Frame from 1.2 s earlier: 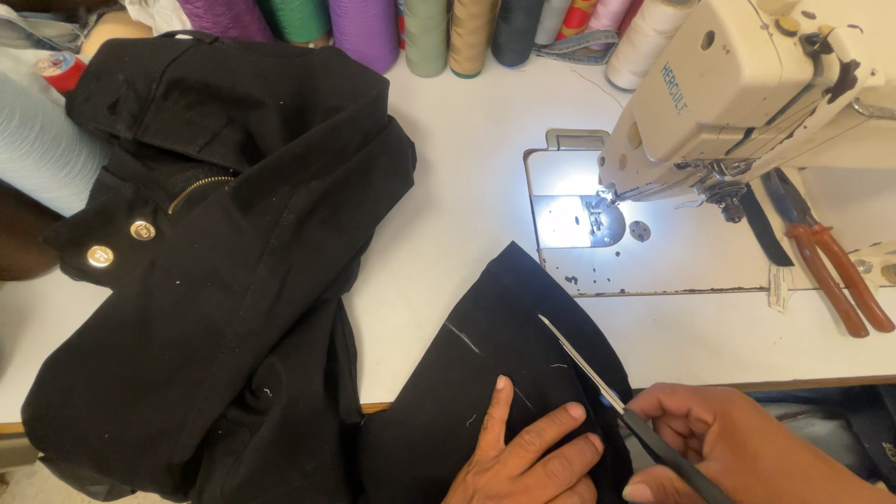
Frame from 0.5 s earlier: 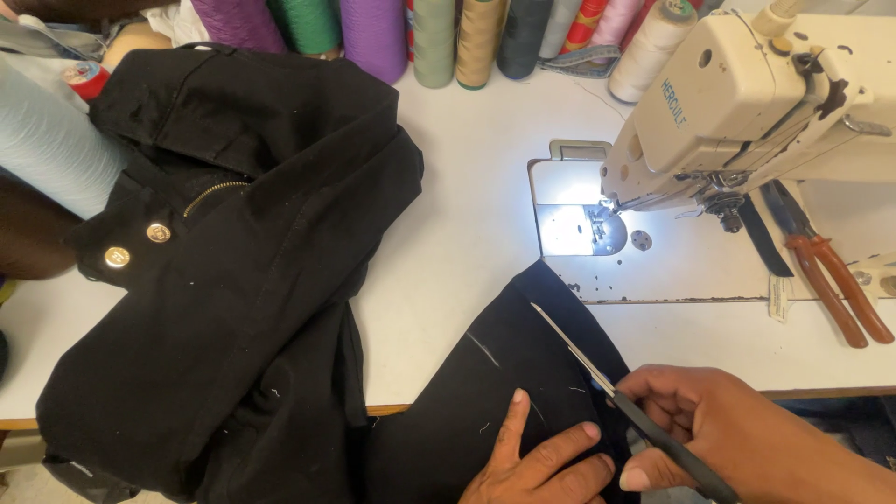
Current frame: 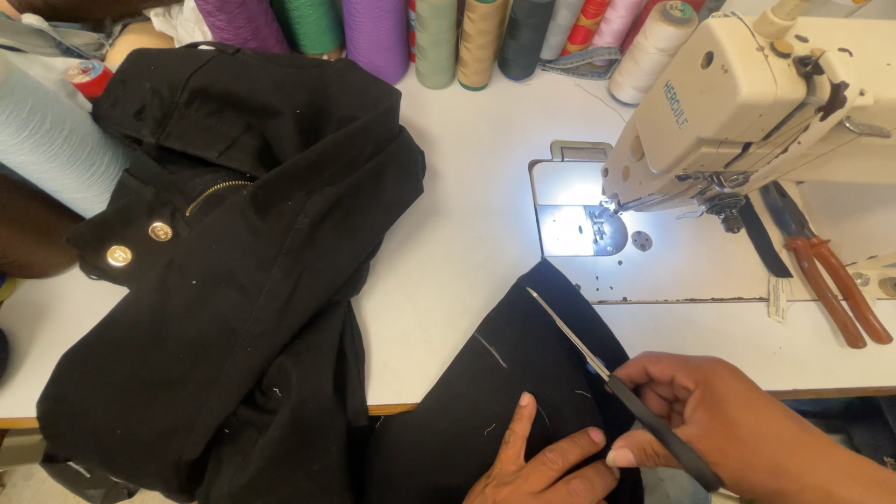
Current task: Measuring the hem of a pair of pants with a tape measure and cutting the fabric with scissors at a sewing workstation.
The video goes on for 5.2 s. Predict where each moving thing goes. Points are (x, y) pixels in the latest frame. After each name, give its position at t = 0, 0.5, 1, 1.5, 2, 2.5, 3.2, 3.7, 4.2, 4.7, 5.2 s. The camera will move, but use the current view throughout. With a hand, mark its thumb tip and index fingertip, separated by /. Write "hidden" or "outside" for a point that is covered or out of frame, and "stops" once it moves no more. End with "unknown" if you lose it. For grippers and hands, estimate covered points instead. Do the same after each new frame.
black-handled scissors: (610, 381) (649, 432) outside (608, 474) (623, 488) (637, 500) outside outside outside outside outside
black pants with gold buttons: (272, 305) (277, 320) (227, 373) (274, 343) (303, 315) (300, 318) (303, 319) (295, 313) (299, 306) (290, 306) (281, 312)
black fabric hem strip: hidden hidden (679, 230) (568, 301) (647, 324) (647, 324) (647, 324) (647, 324) (647, 324) (639, 327) (626, 328)
left hand: (612, 490)/(621, 474) (461, 458)/(412, 412) (69, 314)/outside (411, 466)/(422, 413) (618, 428)/(605, 405) (623, 452)/(630, 435) (660, 494)/(654, 486) outside outside outside outside
right hand: (604, 448)/(600, 408) (679, 491)/(653, 435) (855, 416)/(811, 327) outside/(575, 485) outside/(615, 495) outside/(634, 488) outside outside outside outside outside

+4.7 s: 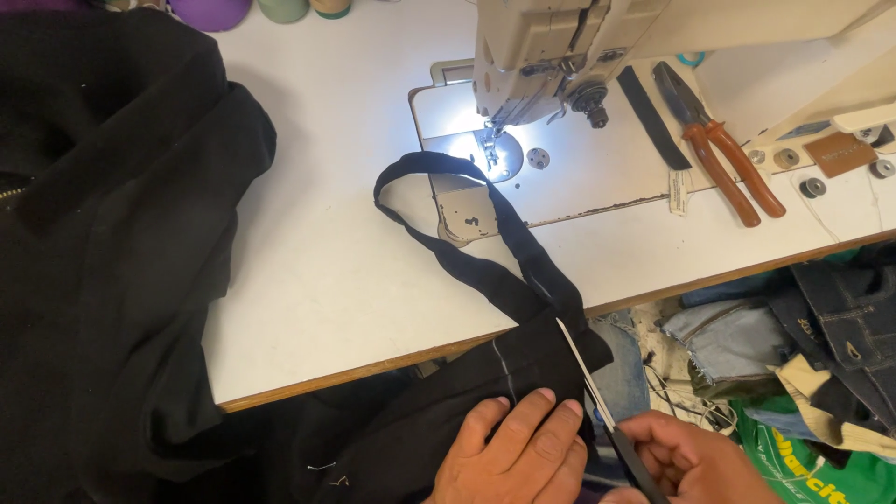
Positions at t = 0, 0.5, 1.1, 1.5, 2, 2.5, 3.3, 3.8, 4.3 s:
black-handled scissors: (613, 430) (611, 418) (619, 420) (626, 414) (631, 403) (624, 391) (622, 385) (630, 390) (641, 194)
black pants with gold buttons: (123, 311) (119, 320) (120, 325) (116, 330) (79, 375) (70, 391) (59, 405) (78, 387) (120, 332)
black fabric hem strip: (504, 255) (503, 258) (504, 262) (499, 266) (472, 273) (456, 283) (451, 282) (482, 265) (467, 294)
left hand: (592, 452)/(583, 445) (592, 463)/(583, 452) (595, 466)/(583, 466) (598, 470)/(584, 468) (551, 368)/(545, 347) (536, 394)/(534, 371) (527, 419)/(508, 408) (529, 420)/(496, 289) (506, 472)/(514, 431)
right hand: (610, 475)/(605, 425) (614, 468)/(596, 424) (619, 463)/(603, 429) (632, 454)/(612, 413) (676, 406)/(618, 391) (659, 449)/(614, 367) (677, 397)/(625, 367) (654, 437)/(610, 357) (646, 247)/(677, 214)

